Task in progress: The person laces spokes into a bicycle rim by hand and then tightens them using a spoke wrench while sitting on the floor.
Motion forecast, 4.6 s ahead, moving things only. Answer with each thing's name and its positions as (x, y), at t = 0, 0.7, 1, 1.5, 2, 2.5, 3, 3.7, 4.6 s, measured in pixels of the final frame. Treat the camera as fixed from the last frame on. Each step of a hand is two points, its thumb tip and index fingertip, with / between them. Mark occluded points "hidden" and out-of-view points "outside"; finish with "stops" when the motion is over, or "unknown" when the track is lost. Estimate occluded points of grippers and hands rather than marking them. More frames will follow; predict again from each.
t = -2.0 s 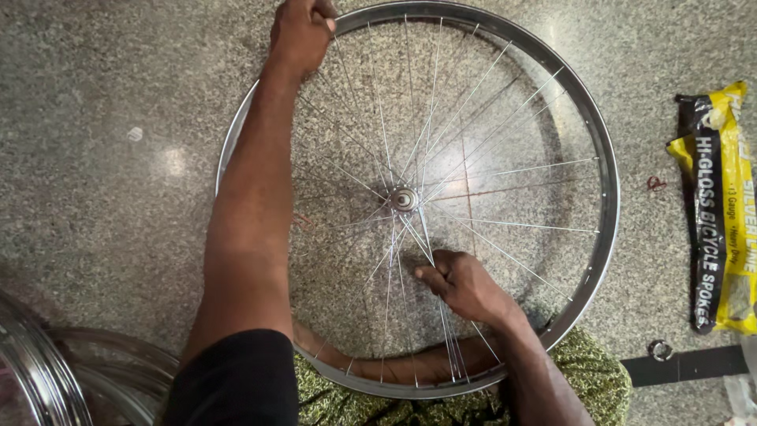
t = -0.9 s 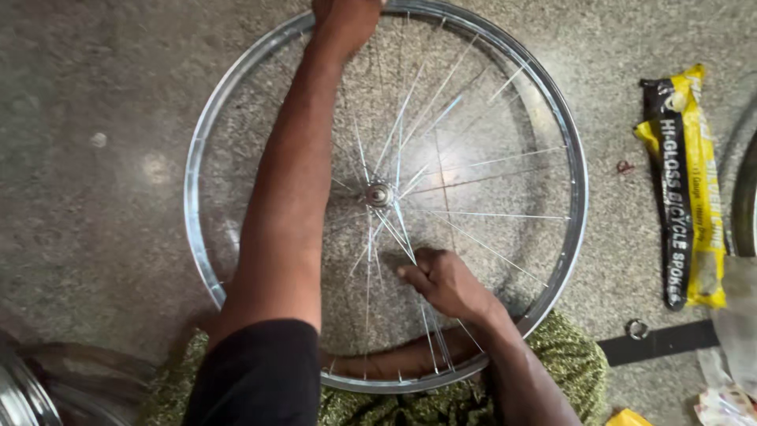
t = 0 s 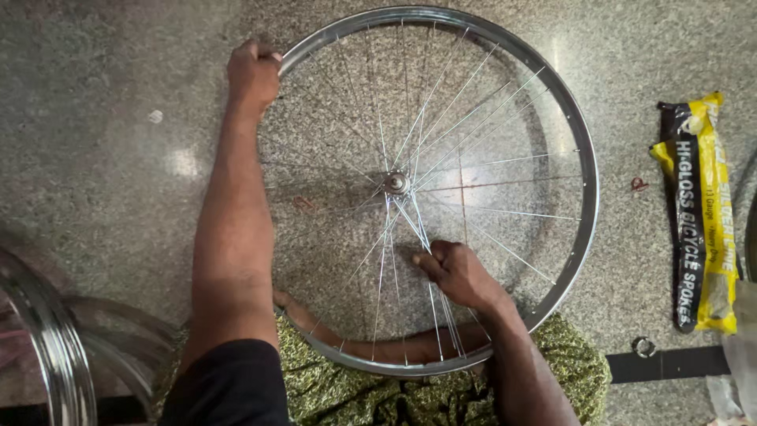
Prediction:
chrome spoked bicycle wheel: (397, 183) (395, 186) (401, 174) (402, 172) (406, 169) (409, 166) (414, 168) (404, 167) (408, 154)
left hand: (277, 56)/(274, 53) (276, 68)/(272, 64) (243, 90)/(239, 88) (260, 112)/(261, 89) (251, 129)/(250, 108) (258, 129)/(256, 106) (456, 351)/(455, 332) (444, 234)/(435, 222) (426, 206)/(433, 195)
right hand: (418, 255)/(430, 277) (419, 258)/(435, 277) (425, 248)/(431, 267) (420, 248)/(436, 268) (428, 244)/(443, 265) (433, 242)/(437, 260) (458, 251)/(472, 268) (494, 273)/(508, 271) (446, 216)/(461, 207)

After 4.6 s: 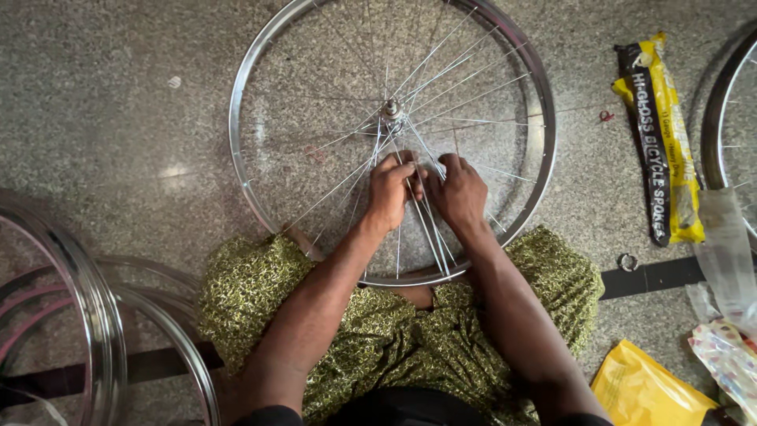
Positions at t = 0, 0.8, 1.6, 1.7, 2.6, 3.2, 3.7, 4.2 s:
chrome spoked bicycle wheel: (392, 117) (398, 113) (403, 107) (402, 107) (404, 115) (354, 86) (347, 96) (358, 95)
left hand: (411, 163)/(416, 155) (426, 156)/(423, 146) (424, 158)/(419, 165) (432, 160)/(427, 155) (436, 264)/(434, 255) (445, 210)/(439, 212) (449, 213)/(439, 214) (452, 224)/(443, 222)
right hand: (429, 170)/(442, 161) (441, 191)/(447, 206) (441, 209)/(441, 216) (434, 212)/(430, 220) (551, 214)/(547, 198) (461, 242)/(463, 239) (456, 244)/(462, 242) (522, 235)/(525, 232)

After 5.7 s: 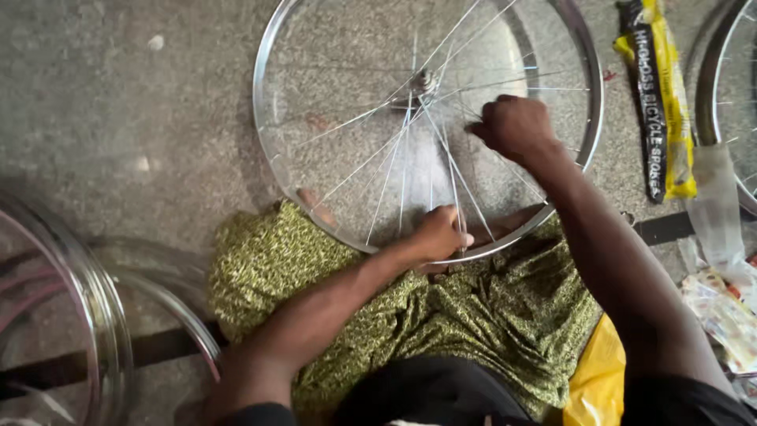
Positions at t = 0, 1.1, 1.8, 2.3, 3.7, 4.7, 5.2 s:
chrome spoked bicycle wheel: (422, 88) (375, 64) (374, 65) (368, 69) (366, 62) stops
left hand: (468, 237)/(458, 228) (471, 198)/(457, 194) (468, 192)/(457, 191) (467, 193)/(455, 192) (449, 207)/(447, 209) (453, 197)/(446, 198) (462, 197)/(446, 207)
right hand: (469, 129)/(490, 121) (486, 228)/(484, 221) (479, 227)/(481, 228) (476, 225)/(484, 225) (464, 221)/(469, 220) (459, 216)/(467, 214) (460, 215)/(467, 208)

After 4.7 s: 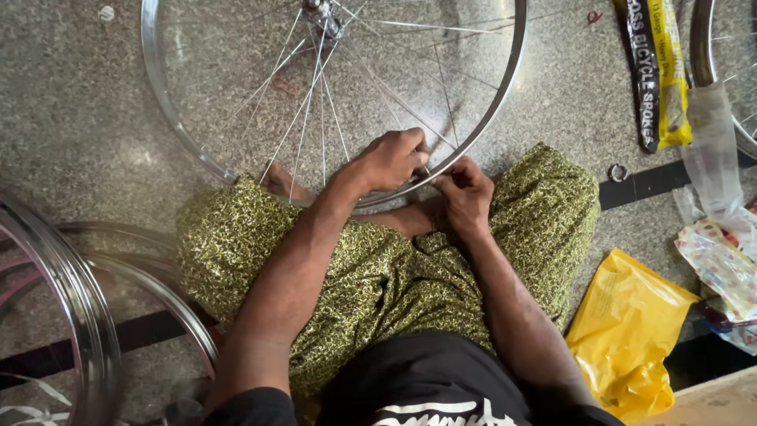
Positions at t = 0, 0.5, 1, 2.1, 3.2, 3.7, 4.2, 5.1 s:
chrome spoked bicycle wheel: (324, 21) (325, 15) (324, 15) (321, 17) (309, 13) (319, 16) (322, 24) (311, 35)
left hand: (426, 157)/(420, 159) (435, 156)/(421, 169) (434, 160)/(424, 166) (421, 167)/(416, 169) (377, 151)/(364, 150) (364, 184)/(353, 171) (276, 4)/(296, 20) (384, 179)/(379, 181)
right hand: (435, 177)/(443, 174) (435, 176)/(441, 168) (433, 177)/(445, 171) (428, 179)/(438, 173) (475, 149)/(468, 134) (466, 147)/(461, 139) (464, 150)/(456, 141) (461, 151)/(462, 145)

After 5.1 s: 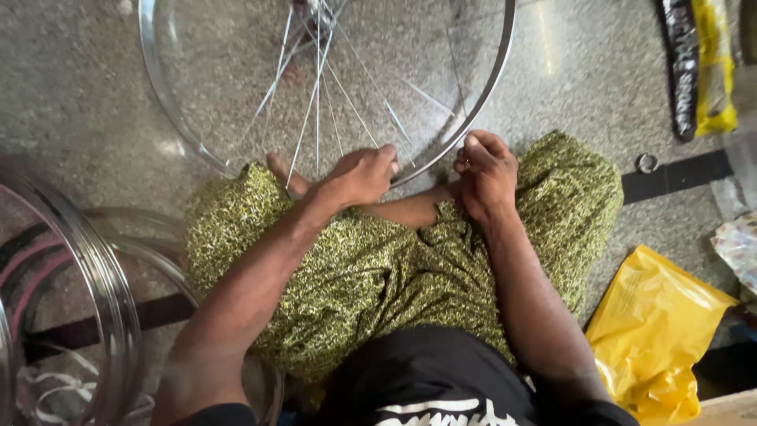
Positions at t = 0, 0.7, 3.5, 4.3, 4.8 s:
chrome spoked bicycle wheel: (315, 17) (353, 12) (360, 56) (360, 53) (360, 49)
left hand: (389, 168)/(385, 170) (424, 177)/(425, 170) outside outside outside
right hand: (469, 140)/(471, 134) (371, 37)/(380, 30) (367, 112)/(366, 85) (370, 115)/(369, 91) (368, 109)/(366, 81)

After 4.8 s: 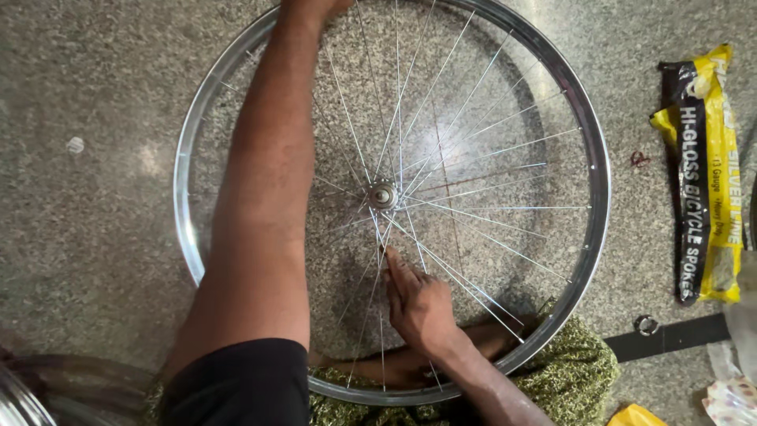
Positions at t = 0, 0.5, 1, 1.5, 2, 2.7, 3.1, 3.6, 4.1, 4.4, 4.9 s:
chrome spoked bicycle wheel: (383, 195) (381, 201) (379, 200) (387, 198) (389, 194) (389, 181) (392, 179) (392, 181) (392, 180) (395, 185) (395, 187)
left hand: (361, 9)/(351, 9) (358, 4)/(352, 4) (282, 0)/outside (278, 33)/(275, 11) (274, 22)/(276, 18) (226, 68)/(220, 53) (209, 93)/(208, 62) (214, 156)/(204, 134) (209, 158)/(198, 139) (212, 158)/(202, 147) (223, 233)/(215, 220)
right hand: (389, 281)/(390, 251) (395, 280)/(391, 251) (394, 281)/(391, 251) (397, 280)/(392, 254) (397, 278)/(395, 246) (398, 264)/(394, 233) (399, 259)/(396, 233) (399, 261)/(396, 235) (404, 262)/(402, 235) stops

